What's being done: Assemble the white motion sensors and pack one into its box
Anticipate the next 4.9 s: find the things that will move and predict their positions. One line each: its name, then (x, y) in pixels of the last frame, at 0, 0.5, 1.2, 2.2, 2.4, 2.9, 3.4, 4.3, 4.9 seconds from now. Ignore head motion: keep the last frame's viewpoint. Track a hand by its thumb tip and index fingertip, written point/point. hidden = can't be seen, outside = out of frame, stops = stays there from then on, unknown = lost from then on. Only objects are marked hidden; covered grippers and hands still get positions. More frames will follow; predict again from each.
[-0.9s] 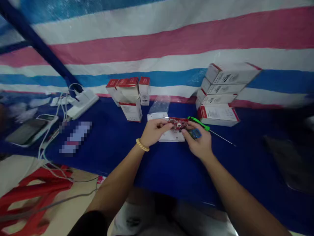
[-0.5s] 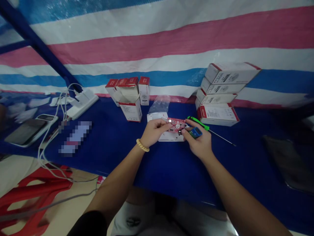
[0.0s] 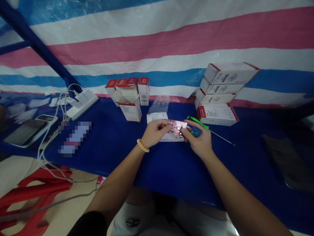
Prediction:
blue battery: (196, 132) (198, 129) (201, 128) (201, 129) (202, 129) (198, 129) (201, 129) (196, 131) (192, 133)
white plastic sensor housing: (172, 136) (172, 136) (172, 135) (172, 126) (173, 125) (176, 127) (178, 127) (179, 126) (176, 125)
left hand: (173, 125)/(170, 129) (174, 127)/(172, 123) (169, 145)/(166, 130) (170, 132)/(171, 117) (170, 131)/(170, 116) (176, 136)/(175, 119) (176, 136)/(175, 118) (175, 137)/(174, 120) (178, 136)/(174, 121)
right hand: (181, 128)/(182, 122) (185, 124)/(186, 126) (189, 122)/(191, 126) (188, 124)/(191, 127) (188, 124)/(191, 127) (184, 125)/(187, 128) (187, 124)/(189, 127) (181, 129)/(183, 125) (179, 131)/(183, 122)

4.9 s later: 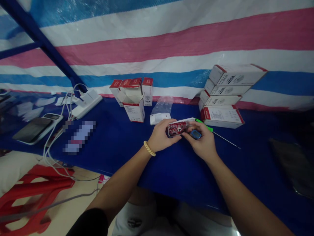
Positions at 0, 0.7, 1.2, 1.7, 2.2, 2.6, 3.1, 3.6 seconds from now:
red circuit board: (177, 128) (170, 125) (172, 126) (175, 127) (175, 127) (179, 131) (177, 129) (176, 130)
blue battery: (196, 134) (189, 127) (187, 126) (186, 126) (187, 127) (191, 133) stops
white plastic sensor housing: (180, 126) (174, 124) (176, 125) (178, 125) (179, 127) (182, 131) stops
left hand: (181, 137)/(178, 122) (170, 128)/(168, 119) (172, 128)/(172, 119) (173, 130)/(174, 120) (175, 130)/(173, 119) (177, 133)/(178, 123) (176, 132)/(174, 121) (175, 132)/(174, 122)
right hand: (183, 132)/(186, 123) (185, 132)/(189, 125) (186, 129)/(188, 122) (186, 128)/(187, 119) (191, 126)/(191, 119) (192, 123)/(187, 125) (193, 122)/(189, 123) (185, 129)/(185, 128)

